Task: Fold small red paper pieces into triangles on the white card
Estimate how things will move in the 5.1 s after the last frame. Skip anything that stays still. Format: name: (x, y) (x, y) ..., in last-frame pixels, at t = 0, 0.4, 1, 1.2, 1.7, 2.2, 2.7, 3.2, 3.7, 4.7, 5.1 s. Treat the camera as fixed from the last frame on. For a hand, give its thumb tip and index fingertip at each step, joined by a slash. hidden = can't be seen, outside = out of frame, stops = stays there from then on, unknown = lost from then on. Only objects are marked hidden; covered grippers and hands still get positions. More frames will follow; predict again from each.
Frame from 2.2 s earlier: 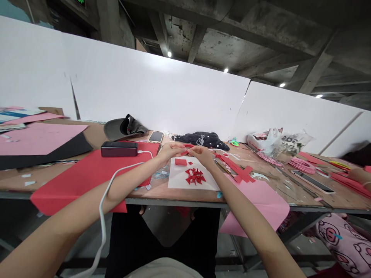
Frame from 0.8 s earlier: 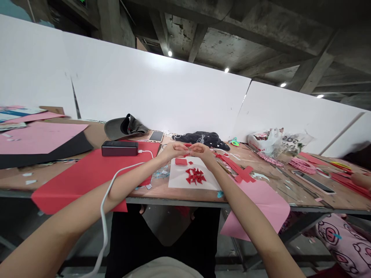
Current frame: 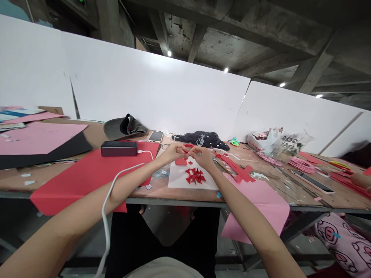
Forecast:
left hand: (189, 156)/(190, 154) (186, 148)/(186, 146) (187, 150)/(187, 148) (187, 149)/(188, 148) (187, 150)/(187, 150) (188, 149)/(187, 148) (189, 150)/(186, 149) (188, 153)/(188, 150) (187, 148)/(188, 148) (188, 153)/(189, 150) (191, 158)/(192, 149)

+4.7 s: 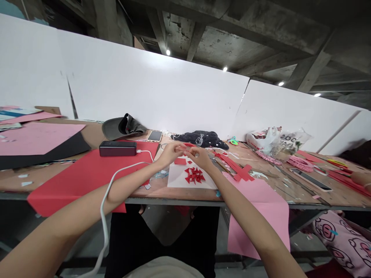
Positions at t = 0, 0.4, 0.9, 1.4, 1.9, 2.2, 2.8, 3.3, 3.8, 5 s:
small red paper piece: (187, 150) (189, 151) (185, 149) (188, 148) (188, 148) (188, 148) (187, 151) (185, 160) (184, 170) (184, 170)
small red paper piece: hidden hidden hidden hidden hidden hidden hidden (182, 161) (187, 149) (186, 151)
left hand: (187, 153)/(188, 149) (190, 157)/(191, 149) (187, 157)/(191, 147) (189, 152)/(189, 149) (189, 153)/(188, 149) (188, 153)/(189, 147) (189, 157)/(190, 150) (179, 164)/(181, 163) (185, 149)/(185, 150) (187, 153)/(188, 154)
right hand: (186, 153)/(191, 159) (191, 147)/(190, 158) (186, 155)/(188, 155) (190, 150)/(191, 148) (190, 150)/(191, 149) (191, 150)/(191, 148) (187, 153)/(189, 155) (197, 143)/(195, 150) (188, 152)/(189, 148) (189, 150)/(188, 152)

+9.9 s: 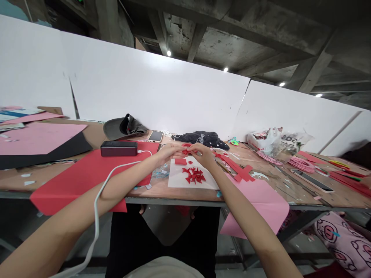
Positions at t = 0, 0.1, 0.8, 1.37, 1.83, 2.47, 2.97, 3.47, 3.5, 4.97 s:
right hand: (191, 152)/(187, 152) (191, 151)/(187, 150) (189, 152)/(188, 152) (191, 151)/(188, 151) (190, 150)/(188, 152) (191, 149)/(192, 149) (189, 151)/(191, 151) (191, 150)/(193, 148) (192, 149)/(193, 147) (189, 152)/(188, 148)

